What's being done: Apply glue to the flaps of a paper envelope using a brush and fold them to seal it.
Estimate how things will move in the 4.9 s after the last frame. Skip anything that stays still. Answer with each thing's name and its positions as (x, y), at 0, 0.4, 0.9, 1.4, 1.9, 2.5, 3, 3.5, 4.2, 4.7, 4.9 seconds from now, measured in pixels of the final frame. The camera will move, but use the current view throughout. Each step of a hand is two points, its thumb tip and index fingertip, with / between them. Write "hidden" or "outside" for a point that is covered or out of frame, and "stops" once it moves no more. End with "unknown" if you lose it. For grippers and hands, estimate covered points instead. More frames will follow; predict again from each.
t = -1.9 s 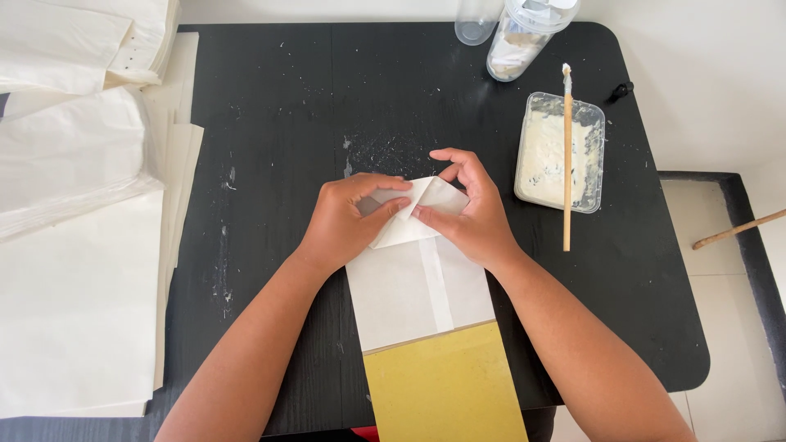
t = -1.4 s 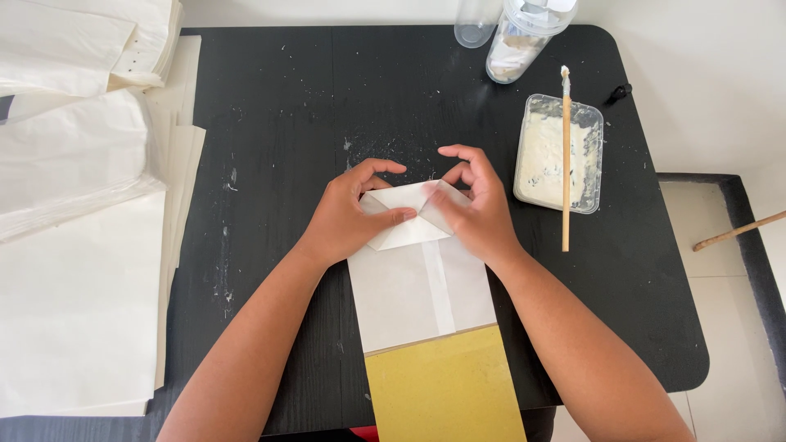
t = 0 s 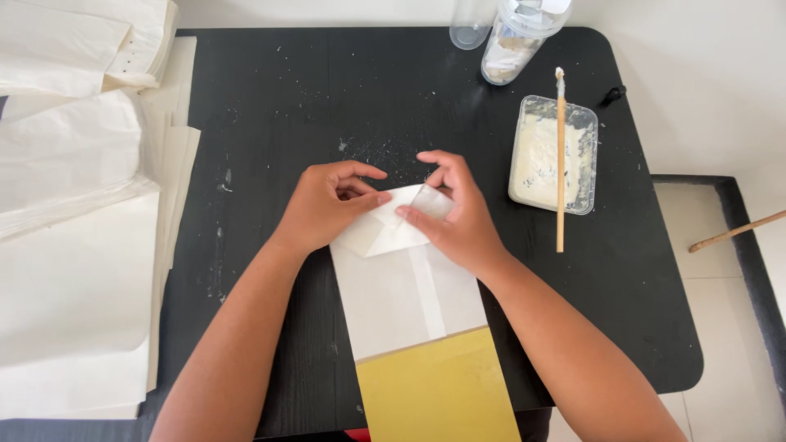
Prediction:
white paper envelope with yellow card insert: (408, 282) (412, 271) (416, 265) (419, 256) (415, 260) (413, 251) stops
long wooden glue brush: (560, 160) (560, 160) (560, 160) (560, 160) (560, 160) (560, 160) (560, 160) (561, 165) (697, 120) (723, 139) (713, 126)
left hand: (383, 201)/(386, 178) (399, 206)/(393, 170) (380, 187)/(369, 177) (412, 229)/(409, 185) (394, 212)/(398, 191) (402, 226)/(408, 203) (408, 233)/(417, 205) (405, 227)/(415, 208) stops
right hand: (405, 209)/(424, 158) (413, 191)/(433, 150) (425, 189)/(432, 162) (437, 167)/(440, 165) (421, 182)/(436, 172) (422, 191)/(409, 181) (567, 148)/(561, 130) (558, 161)/(548, 156) (602, 138)/(598, 137) (613, 141)/(603, 139) (608, 141)/(597, 139)

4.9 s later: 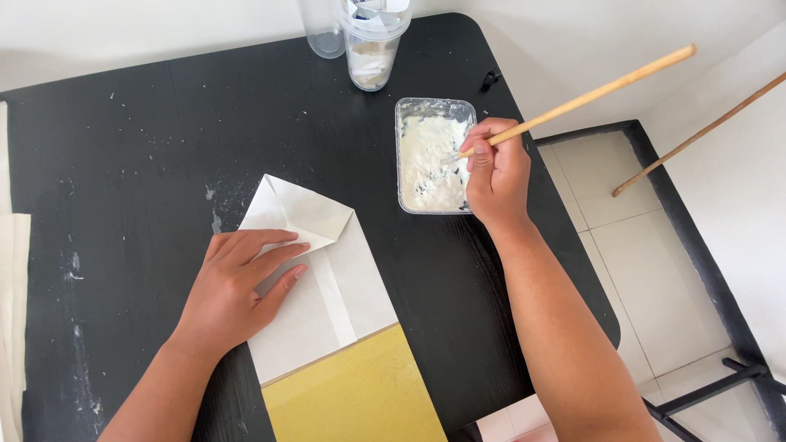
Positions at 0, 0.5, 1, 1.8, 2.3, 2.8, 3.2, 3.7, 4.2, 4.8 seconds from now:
white paper envelope with yellow card insert: (317, 290) (317, 289) (316, 290) (315, 290) (324, 305) (324, 307) (324, 307) (322, 306) (325, 303) (321, 296)
long wooden glue brush: (569, 106) (569, 100) (556, 88) (599, 101) (575, 117) (573, 112) (562, 108) (583, 107) (498, 138) (360, 146)
left hand: (296, 268)/(305, 252) (296, 267)/(305, 252) (295, 267)/(304, 252) (282, 251)/(286, 227) (289, 259)/(280, 217) (294, 264)/(297, 242) (308, 279)/(317, 246) (307, 279)/(317, 245) (347, 288)/(326, 234) (352, 290)/(317, 224)
right hand: (483, 135)/(474, 134) (480, 148)/(470, 137) (487, 143)/(471, 134) (523, 122)/(516, 116) (464, 152)/(477, 132) (473, 154)/(478, 134) (467, 156)/(474, 136) (481, 137)/(490, 122) (425, 165)/(433, 155) (287, 188)/(305, 177)

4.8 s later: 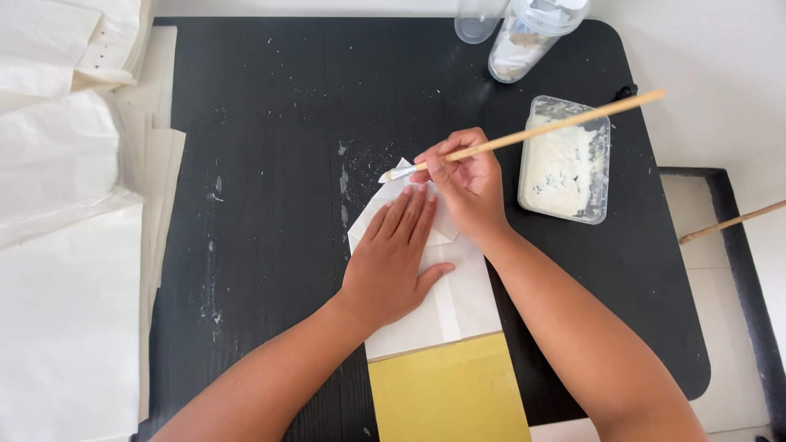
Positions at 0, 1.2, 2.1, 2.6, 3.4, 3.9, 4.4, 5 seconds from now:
long wooden glue brush: (522, 135) (518, 138) (522, 155) (549, 147) (553, 149) (536, 135) (553, 171) (524, 166)
right hand: (430, 161)/(446, 154) (413, 180)/(427, 163) (413, 183)/(423, 170) (432, 168)/(443, 154) (435, 167)/(447, 150) (424, 160)/(440, 158) (429, 160)/(439, 163) (415, 170)/(426, 169)

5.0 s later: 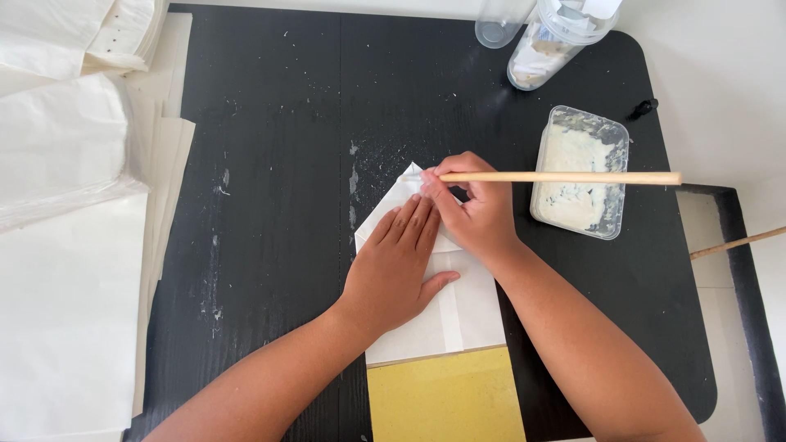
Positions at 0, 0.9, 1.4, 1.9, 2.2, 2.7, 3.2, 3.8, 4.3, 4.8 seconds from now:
long wooden glue brush: (540, 177) (582, 207) (585, 204) (563, 190) (599, 185) (562, 185) (577, 150) (561, 154) (570, 159) (585, 179)
right hand: (427, 174)/(438, 174) (463, 181)/(468, 179) (461, 181)/(462, 180) (455, 181)/(450, 172) (469, 175)/(468, 165) (453, 176)/(451, 161) (455, 167)/(462, 159) (443, 158)/(453, 164) (445, 163)/(458, 165) (462, 169)/(477, 153)

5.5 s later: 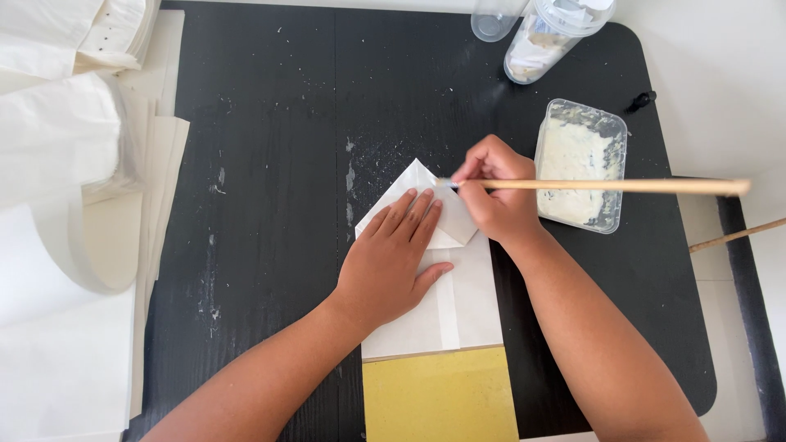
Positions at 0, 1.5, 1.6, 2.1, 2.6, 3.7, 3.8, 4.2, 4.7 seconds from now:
long wooden glue brush: (591, 185) (574, 197) (561, 200) (581, 212) (611, 174) (566, 186) (562, 184) (568, 183) (561, 199)
right hand: (467, 178)/(463, 175) (461, 170)/(464, 152) (454, 175)/(453, 155) (458, 184)/(450, 177) (485, 167)/(474, 164) (453, 154)/(465, 161) (445, 161)/(458, 169) (458, 150)/(471, 159) (447, 176)/(453, 172)

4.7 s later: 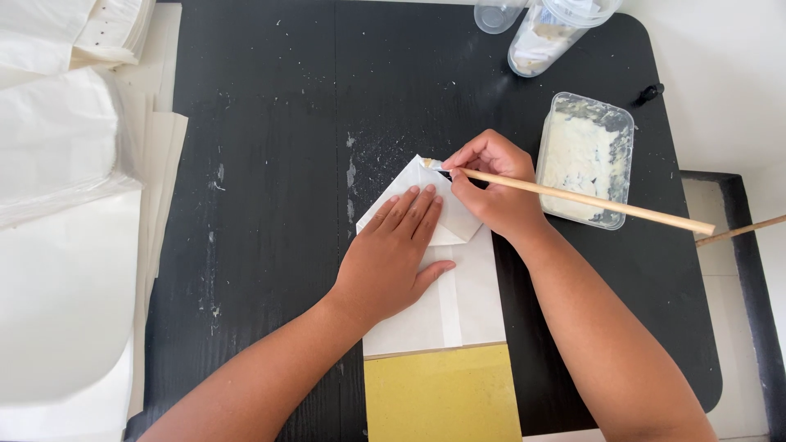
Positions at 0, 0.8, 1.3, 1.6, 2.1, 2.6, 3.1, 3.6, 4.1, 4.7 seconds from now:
white paper envelope with yellow card insert: (429, 270) (427, 269) (437, 276) (442, 281) (439, 275) (433, 275) (431, 271) (416, 258) (404, 280) (410, 282)
long wooden glue brush: (567, 195) (627, 185) (523, 227) (639, 207) (606, 166) (605, 173) stops
left hand: (456, 266)/(438, 203) (456, 266)/(438, 203) (459, 262)/(459, 215) (435, 241)/(440, 213) (411, 222)/(414, 186) (410, 218)/(394, 171) (415, 229)/(386, 169) (402, 212)/(364, 135) (394, 199)/(382, 137) (399, 216)/(405, 135)
right hand: (450, 172)/(456, 167) (486, 156)/(501, 159) (459, 159)/(451, 152) (683, 165)/(610, 131) (602, 133)/(590, 118) (574, 130)/(598, 117) (438, 216)/(469, 194) (412, 212)/(430, 186) (405, 231)/(426, 162) (411, 224)/(433, 157)

